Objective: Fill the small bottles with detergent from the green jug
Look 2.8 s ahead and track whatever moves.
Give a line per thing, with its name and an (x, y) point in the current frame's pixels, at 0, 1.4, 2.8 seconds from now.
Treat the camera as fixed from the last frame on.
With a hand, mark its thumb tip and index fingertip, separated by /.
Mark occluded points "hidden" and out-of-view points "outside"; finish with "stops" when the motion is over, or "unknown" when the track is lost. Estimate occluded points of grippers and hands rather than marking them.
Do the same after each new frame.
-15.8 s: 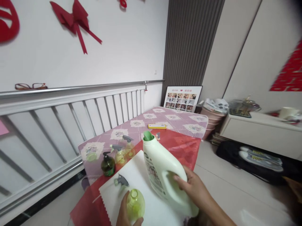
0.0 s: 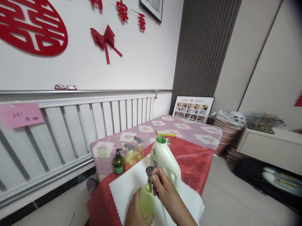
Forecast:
grey trigger spray head: (150, 173) (158, 162) (147, 179)
right hand: (151, 173)/(151, 177) (151, 167)/(157, 158) (147, 189)/(140, 178)

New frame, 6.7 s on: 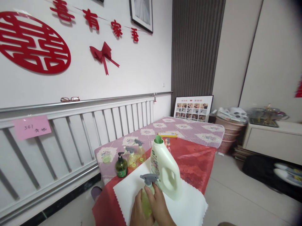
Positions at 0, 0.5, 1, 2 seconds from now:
yellow-green small bottle: (147, 203) (152, 203) stops
grey trigger spray head: (150, 180) (151, 178) (150, 179) (153, 174)
left hand: (150, 207)/(140, 190) (151, 220)/(142, 193) stops

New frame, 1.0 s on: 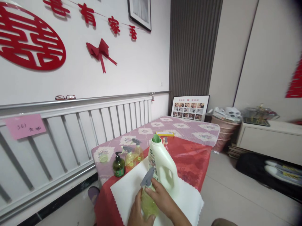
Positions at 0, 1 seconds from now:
right hand: (145, 187)/(142, 183) (148, 183)/(146, 177)

